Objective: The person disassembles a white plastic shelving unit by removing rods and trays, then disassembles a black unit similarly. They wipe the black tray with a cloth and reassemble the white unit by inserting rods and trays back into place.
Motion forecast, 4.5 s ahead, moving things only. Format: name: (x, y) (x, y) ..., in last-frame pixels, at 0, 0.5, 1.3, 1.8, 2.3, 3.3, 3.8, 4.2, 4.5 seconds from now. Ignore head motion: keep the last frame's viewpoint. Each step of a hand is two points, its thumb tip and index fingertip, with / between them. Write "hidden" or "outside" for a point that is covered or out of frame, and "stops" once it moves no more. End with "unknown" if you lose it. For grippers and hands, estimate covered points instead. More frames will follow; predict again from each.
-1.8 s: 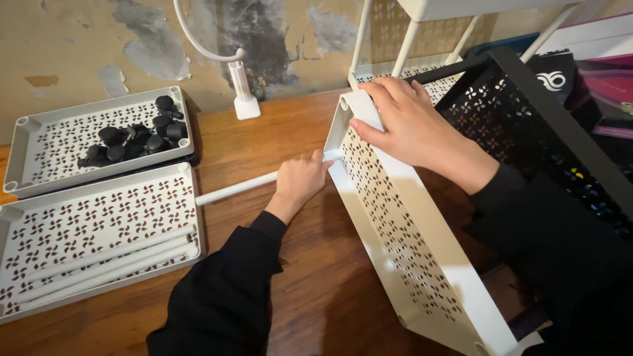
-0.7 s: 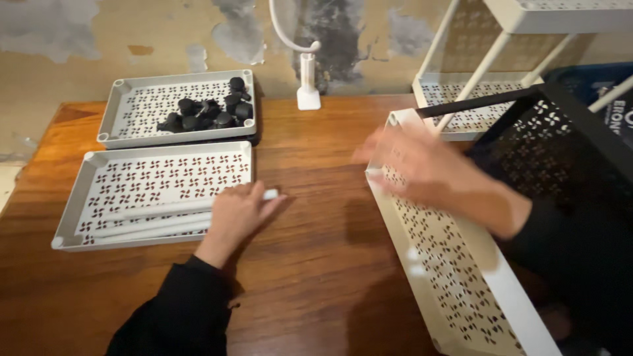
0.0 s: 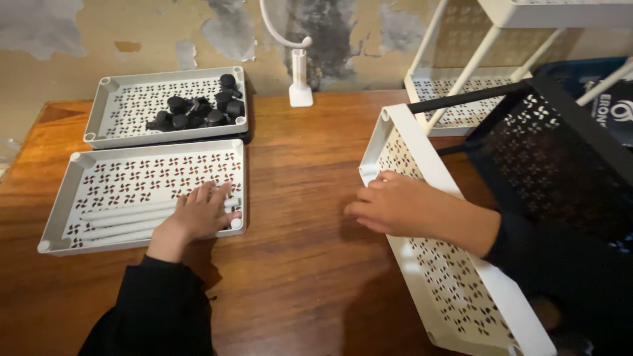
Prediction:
white plastic rod: (158, 210) (164, 189) stops
white perforated tray: (445, 247) (445, 247) (430, 158) (412, 164) (424, 148) (398, 147) (392, 148) (377, 159) (375, 159)
black perforated tray: (554, 158) (554, 158) (575, 171) (563, 170) (579, 172) (572, 174) (564, 172) (547, 170) (544, 171)
black plastic rod: (467, 97) (467, 97) (456, 66) (435, 72) (463, 64) (464, 65) (458, 69) (450, 68) (449, 68)
black plastic rod: (447, 151) (447, 151) (428, 131) (412, 136) (432, 129) (428, 130) (427, 133) (423, 132) (419, 133)
black plastic rod: hidden hidden hidden hidden (453, 267) (436, 272) (434, 271) (431, 267) (426, 271)
black plastic rod: hidden hidden (513, 255) (511, 264) (501, 245) (501, 249) (499, 252) (491, 247) (489, 257)
left hand: (238, 212)/(229, 183) (309, 226)/(312, 186) (419, 266)/(426, 251) (404, 291)/(422, 272) (397, 243)/(407, 233) (377, 253)/(390, 229) (375, 245)/(384, 228) (365, 264)/(363, 241) (358, 274)/(361, 254)
right hand: (364, 224)/(350, 212) (517, 212)/(513, 183) (415, 265)/(432, 239) (416, 275)/(422, 254) (394, 244)/(414, 222) (378, 251)/(416, 241) (371, 252)/(421, 250) (376, 264)/(389, 252) (372, 283)/(374, 253)

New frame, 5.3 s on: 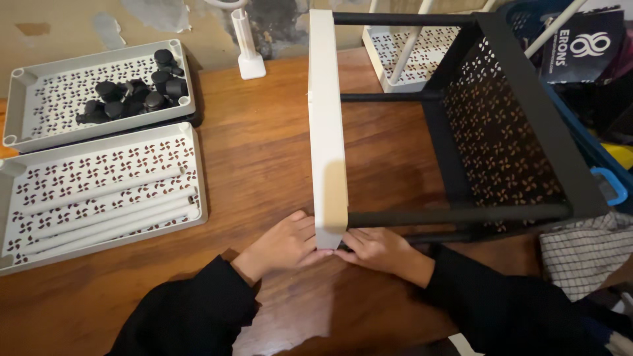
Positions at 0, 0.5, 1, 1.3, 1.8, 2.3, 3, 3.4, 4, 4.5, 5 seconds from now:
white perforated tray: (327, 133) (323, 136) (323, 136) (323, 135) (332, 131) (351, 108) (262, 65) (304, 47) (295, 39) (277, 49) (285, 134)
black perforated tray: (507, 127) (505, 124) (506, 126) (508, 128) (518, 127) (556, 149) (496, 69) (530, 76) (541, 67) (556, 59) (495, 158)
black plastic rod: (404, 19) (394, 19) (395, 17) (399, 19) (413, 17) outside (457, 4) (446, 7) (450, 44) (444, 171) (364, 257)
black plastic rod: (382, 97) (377, 97) (377, 96) (379, 98) (389, 97) (429, 81) outside outside outside outside (414, 195)
black plastic rod: (405, 239) (405, 239) (405, 240) (398, 242) (397, 241) (407, 236) (348, 150) (383, 119) (382, 108) (376, 59) (385, 34)
black plastic rod: (458, 215) (456, 211) (457, 213) (453, 213) (465, 210) (469, 246) (350, 216) (365, 188) (373, 188) (370, 153) (367, 120)
left hand: (331, 253)/(327, 240) (329, 256)/(328, 245) (325, 258)/(325, 246) (325, 254)/(324, 240) (324, 248)/(323, 237) (309, 224)/(314, 219) (268, 155)/(270, 141) (281, 135)/(280, 108) (298, 148)/(292, 143) (287, 154)/(290, 148) (272, 145)/(279, 133)
right hand: (338, 250)/(346, 238) (333, 254)/(347, 243) (331, 256)/(338, 229) (366, 252)/(368, 244) (437, 208)/(438, 193) (444, 230)/(436, 219) (333, 224)/(322, 203) (348, 190)/(337, 174) (374, 186)/(356, 180) (407, 202)/(425, 164) (354, 266)/(356, 243)

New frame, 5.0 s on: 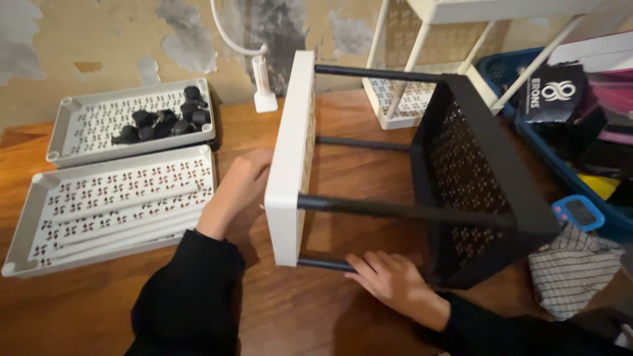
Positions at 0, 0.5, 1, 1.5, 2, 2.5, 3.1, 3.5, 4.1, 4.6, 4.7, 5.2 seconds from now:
white perforated tray: (293, 153) (302, 147) (306, 150) (321, 154) (324, 149) (323, 147) (322, 146) (325, 148) (326, 152) (322, 150) (321, 151) (314, 143)
black perforated tray: (475, 178) (471, 168) (478, 173) (481, 156) (491, 175) (487, 163) (489, 164) (495, 167) (494, 167) (485, 161) stops
black plastic rod: (361, 269) (367, 258) (370, 264) (380, 261) (391, 257) (390, 253) (391, 255) (394, 262) (393, 262) (381, 251) stops
black plastic rod: (405, 211) (408, 233) (412, 252) (428, 243) (425, 240) (432, 234) (435, 235) (443, 240) (444, 235) (426, 225) (424, 224) (426, 230)
black plastic rod: (379, 74) (384, 69) (384, 72) (378, 67) (397, 71) (394, 64) (393, 66) (399, 69) (401, 67) (395, 65) (396, 66) (391, 69)
black plastic rod: (364, 144) (370, 132) (369, 133) (366, 128) (381, 132) (380, 127) (382, 129) (387, 134) (387, 133) (382, 129) (382, 128) (377, 130)
left hand: (281, 163)/(288, 153) (286, 218)/(293, 208) (309, 271)/(310, 260) (330, 269)/(335, 258) (323, 263)/(322, 249) (323, 263)/(313, 245) (322, 265)/(314, 245) (323, 266)/(312, 248) (320, 267)/(315, 249) (316, 258)/(300, 246) (306, 247)/(298, 235) (338, 244)/(324, 214)
right hand: (352, 278)/(354, 256) (353, 265)/(352, 247) (335, 271)/(338, 253) (333, 267)/(338, 253) (327, 263)/(328, 238) (329, 262)/(334, 248) (328, 262)/(336, 252) (329, 267)/(343, 258) (324, 269)/(342, 251) (347, 235)/(354, 206) (344, 237)/(349, 205) (324, 236)/(361, 230)

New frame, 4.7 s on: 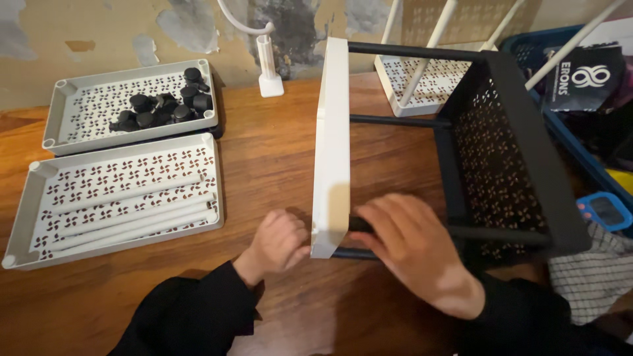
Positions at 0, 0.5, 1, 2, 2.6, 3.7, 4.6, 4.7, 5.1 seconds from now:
white perforated tray: (332, 148) (329, 140) (293, 156) (107, 167) (115, 193) (93, 209) stops
black perforated tray: (507, 156) (507, 156) (506, 158) (498, 158) (498, 158) (498, 158) (482, 152) (485, 154) (481, 160)
black plastic rod: (396, 256) (396, 256) (396, 256) hidden hidden (389, 256) (376, 236) (374, 240) (365, 244)
black plastic rod: (447, 230) (448, 236) (451, 235) (441, 235) (441, 235) (441, 235) (363, 212) (366, 222) (372, 231)
black plastic rod: (415, 52) (410, 56) (411, 57) (404, 56) (404, 56) (404, 56) (406, 44) (403, 46) (394, 45)
black plastic rod: (396, 121) (389, 122) (384, 124) (382, 123) (382, 123) (382, 123) (394, 110) (390, 112) (378, 113)
left hand: (314, 248)/(306, 235) (350, 248)/(335, 215) (276, 190)/(247, 145) (62, 233)/(61, 238) (64, 252)/(60, 249) (244, 255)/(250, 244) (424, 261)/(430, 245) (420, 266)/(424, 249) (419, 267)/(427, 249)
right hand: (357, 241)/(364, 208) (335, 239)/(375, 233) (337, 236)/(355, 221) (315, 238)/(294, 233) (314, 243)/(301, 240) (401, 272)/(387, 269) (433, 257)/(465, 249) (435, 256)/(467, 252) (436, 258)/(469, 253)

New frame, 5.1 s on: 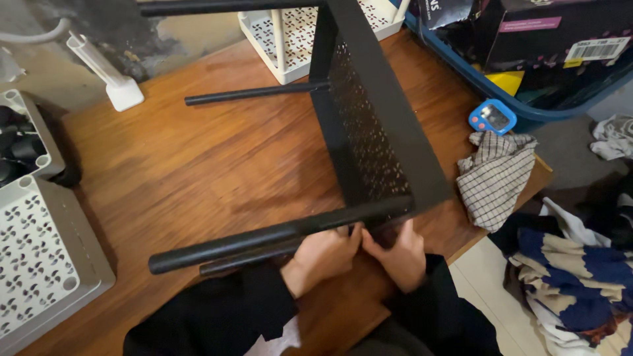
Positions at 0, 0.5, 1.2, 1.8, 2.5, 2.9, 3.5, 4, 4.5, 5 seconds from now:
black perforated tray: (374, 119) (357, 122) (314, 140) (314, 140) (313, 136) (313, 134) (300, 135) (294, 134) (287, 135) (281, 142)
black plastic rod: (277, 251) (224, 280) outside outside outside stops
black plastic rod: (282, 233) (253, 232) (192, 202) (192, 202) (160, 226) (159, 235) (127, 266) (93, 299) (55, 335) outside
black plastic rod: (232, 5) (215, 13) (208, 5) (208, 5) outside (206, 3) (165, 5) (151, 9) (145, 11) (148, 13)
black plastic rod: (253, 93) (243, 99) (225, 105) (225, 105) (222, 99) (222, 102) (196, 106) (187, 109) (186, 112) (181, 115)
left hand: (348, 245)/(352, 223) (326, 261)/(307, 251) (113, 294)/(91, 285) (17, 286)/outside (285, 262)/(271, 239) (290, 252)/(274, 221) (293, 252)/(270, 231) (292, 254)/(266, 241) (284, 257)/(257, 238) outside
right hand: (362, 231)/(390, 215) (347, 242)/(390, 211) (251, 333)/(247, 323) (248, 317)/(245, 311) (265, 193)/(276, 200) (278, 188)/(287, 207) (281, 188)/(289, 210) (279, 188)/(285, 211) (263, 191)/(268, 207) (255, 200)/(257, 219)

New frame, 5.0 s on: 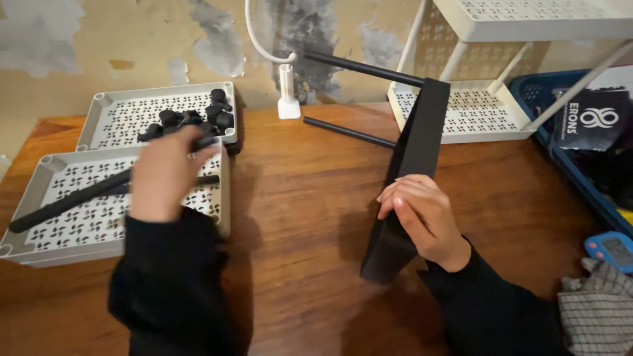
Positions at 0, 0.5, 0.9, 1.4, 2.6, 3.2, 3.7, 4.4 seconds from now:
black perforated tray: (410, 173) (409, 171) (413, 180) (405, 200) (357, 174) (365, 160) (367, 158) (356, 157)
black plastic rod: (114, 182) (95, 224) (114, 211) stops
black plastic rod: (364, 68) (362, 65) (365, 68) (492, 80) (390, 187) (331, 168) (324, 168) (320, 177)
black plastic rod: (350, 133) (350, 129) (353, 132) (420, 108) (494, 183) (460, 171) (458, 174) (451, 170)
left hand: (218, 150)/(202, 135) (185, 181)/(164, 163) (310, 178)/(299, 165) (342, 219)/(342, 211) (314, 166)/(318, 150) (334, 191)/(335, 182) (325, 223)/(328, 210) (329, 219)/(317, 212)
right hand: (399, 197)/(390, 214) (395, 198)/(386, 212) (409, 186)/(404, 200) (383, 197)/(385, 191) (342, 236)/(348, 231) (341, 230)/(341, 201) (335, 230)/(343, 204) (332, 229)/(334, 204)

